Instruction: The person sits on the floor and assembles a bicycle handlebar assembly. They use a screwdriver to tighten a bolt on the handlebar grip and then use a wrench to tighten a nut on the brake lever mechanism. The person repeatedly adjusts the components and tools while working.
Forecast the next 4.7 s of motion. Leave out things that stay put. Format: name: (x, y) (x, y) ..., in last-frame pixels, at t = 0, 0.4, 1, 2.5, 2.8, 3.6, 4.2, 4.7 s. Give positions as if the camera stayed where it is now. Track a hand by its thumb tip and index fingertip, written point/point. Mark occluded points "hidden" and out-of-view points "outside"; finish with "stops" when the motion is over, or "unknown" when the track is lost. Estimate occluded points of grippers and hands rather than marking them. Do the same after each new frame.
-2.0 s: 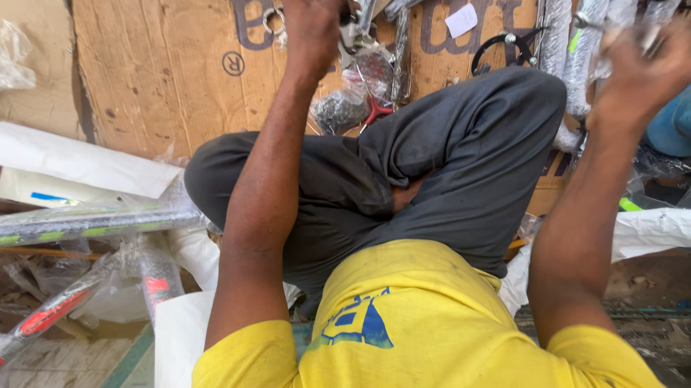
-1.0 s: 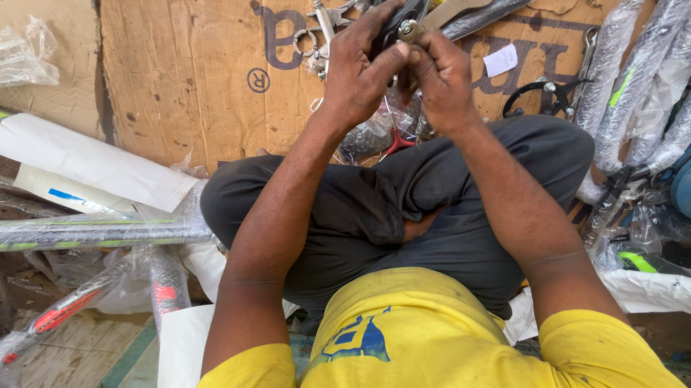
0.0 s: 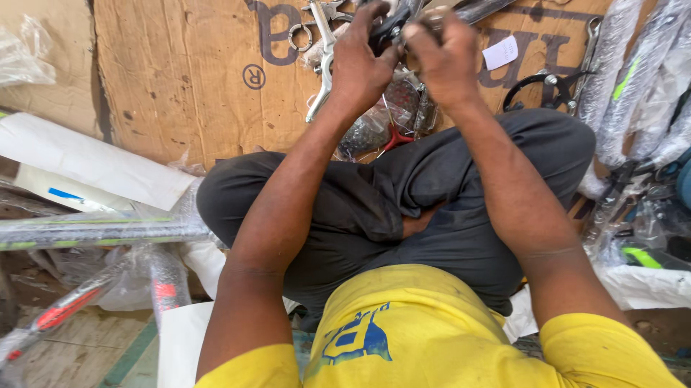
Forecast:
black bicycle caliper brake: (389, 29) (388, 28) (385, 36) (392, 44) (392, 51) (395, 38) (389, 36) (386, 35)
small steel wrench: (425, 28) (416, 27) (409, 29) (427, 29) (426, 31) (423, 37) (432, 29) (420, 38)
left hand: (398, 47)/(385, 4) (390, 37)/(391, 17) (372, 23)/(390, 40) (383, 29)/(400, 36) (389, 23)/(406, 50) (384, 21)/(395, 37) (372, 13)/(384, 32) (379, 12)/(388, 37)
right hand: (412, 32)/(412, 33) (406, 27)/(408, 35) (400, 34)/(406, 34) (410, 37)/(412, 33) (409, 29)/(410, 42) (413, 39)/(427, 29) (425, 37)/(439, 37) (435, 24)/(415, 12)

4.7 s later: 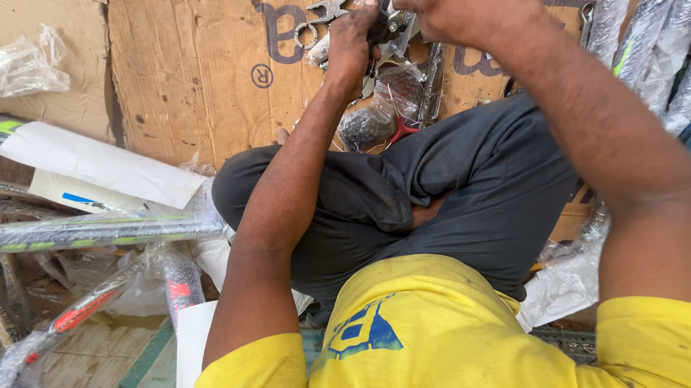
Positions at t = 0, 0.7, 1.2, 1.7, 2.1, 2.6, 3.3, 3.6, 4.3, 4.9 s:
black bicycle caliper brake: (378, 27) (372, 24) (363, 19) (373, 12) (373, 11) (362, 23) (383, 45) (374, 46) (381, 52) (384, 44)
small steel wrench: (410, 27) (396, 39) (386, 28) (400, 21) (399, 24) (425, 28) (414, 22) (418, 21) (427, 19) (425, 17)
left hand: (370, 4)/(380, 29) (365, 15)/(373, 13) (349, 5)/(359, 1) outside outside/(383, 21) (369, 2)/(355, 12) (379, 35)/(385, 34) (363, 20)/(373, 22) (374, 30)/(383, 24) (382, 25)/(384, 8)
right hand: (423, 12)/(404, 2) (398, 41)/(401, 41) (388, 30)/(395, 24) (400, 27)/(409, 25) (393, 24)/(409, 12) (428, 40)/(435, 37) (429, 44)/(423, 25) (398, 40)/(397, 11) (409, 14)/(409, 22) (411, 14)/(410, 26)

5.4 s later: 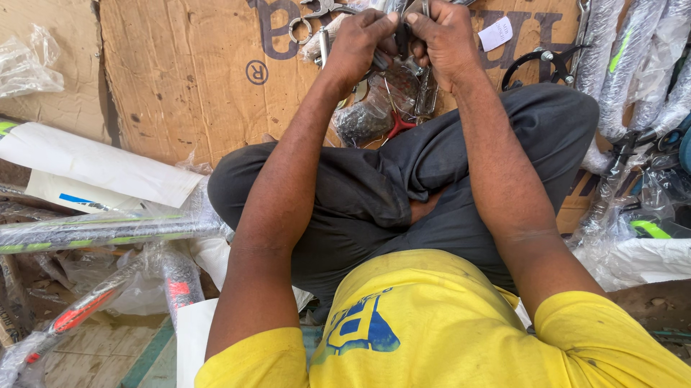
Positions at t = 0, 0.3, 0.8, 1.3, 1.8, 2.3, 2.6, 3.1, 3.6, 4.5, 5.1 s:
black bicycle caliper brake: (397, 39) (399, 40) (397, 40) (398, 44) (397, 44) (397, 43) (392, 39) (392, 39) (387, 60) (378, 48) (372, 43)
small steel wrench: (425, 17) (430, 25) (432, 32) (433, 31) (424, 29) (427, 20) (421, 31) (428, 46) (418, 36) (402, 19) hidden
left hand: (390, 18)/(394, 27) (392, 14)/(386, 17) (398, 10)/(397, 43) (400, 44)/(400, 52) (402, 51)/(399, 58) (408, 54)/(406, 49) (402, 41)/(398, 44) (408, 48)/(401, 47) (418, 68)/(412, 58) (380, 11)/(394, 44) (372, 5)/(383, 27)
right hand: (412, 14)/(410, 24) (413, 14)/(411, 21) (416, 17)/(413, 23) (415, 24)/(411, 21) (413, 16)/(405, 25) (417, 11)/(417, 26) (422, 39)/(414, 20) (425, 51)/(420, 20) unknown

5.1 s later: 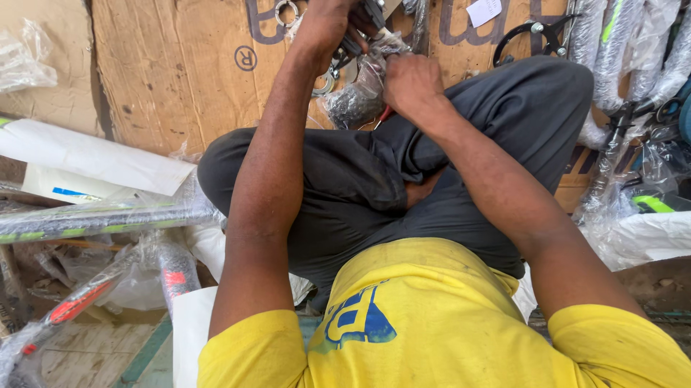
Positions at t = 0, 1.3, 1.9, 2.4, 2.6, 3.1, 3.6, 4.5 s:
black bicycle caliper brake: (358, 27) (360, 34) (360, 22) (354, 38) (357, 29) outside outside outside
left hand: outside/(369, 9) outside/(372, 12) outside/(364, 17) outside outside outside outside outside
right hand: (392, 81)/(400, 73) outside unknown

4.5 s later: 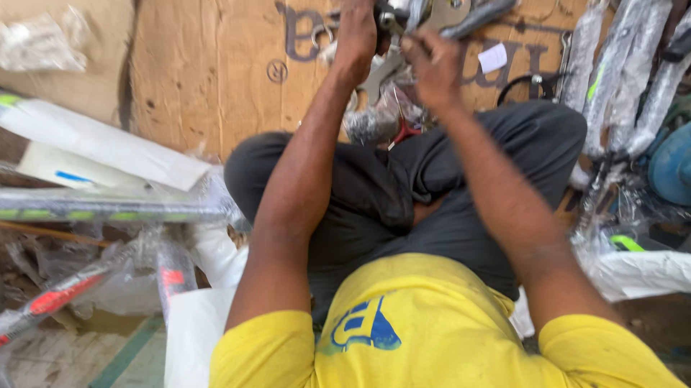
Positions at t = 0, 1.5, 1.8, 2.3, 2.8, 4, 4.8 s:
black bicycle caliper brake: (384, 22) (401, 29) (401, 27) (401, 23) (400, 29) (401, 19) (407, 25)
small steel wrench: (408, 32) (442, 50) (430, 27) (420, 26) (421, 26) (416, 21) (422, 26)
left hand: outside/(390, 14) outside/(399, 26) outside/(411, 24) (394, 2)/(407, 21) outside/(413, 22) (398, 27)/(404, 9) outside/(402, 25)
right hand: (404, 43)/(402, 47) (443, 55)/(446, 63) (442, 32)/(450, 28) (430, 28)/(434, 25) (430, 23)/(435, 20) (434, 24)/(441, 13) unknown

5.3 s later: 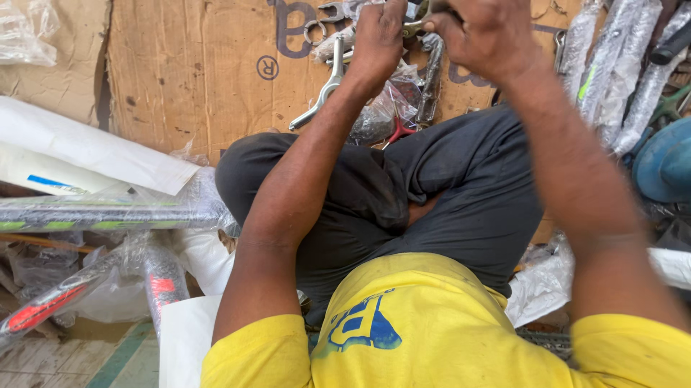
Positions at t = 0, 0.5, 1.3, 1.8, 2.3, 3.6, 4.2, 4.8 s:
black bicycle caliper brake: (406, 22) (405, 24) (394, 23) (431, 46) (420, 48) (397, 27) (405, 16) (404, 17)
small steel wrench: (423, 25) (425, 49) (407, 44) (434, 83) (441, 73) (452, 31) (460, 28) (458, 24)
left hand: (401, 1)/(409, 35) (396, 9)/(396, 22) (382, 12)/(394, 20) (429, 40)/(417, 52) (427, 40)/(412, 57) outside/(388, 2) outside outside
right hand: (430, 25)/(442, 19) (420, 45)/(432, 46) (408, 42)/(415, 43) (445, 52)/(436, 42) (447, 41)/(438, 37) (440, 34)/(441, 32) (444, 34)/(445, 23) (440, 36)/(441, 22)

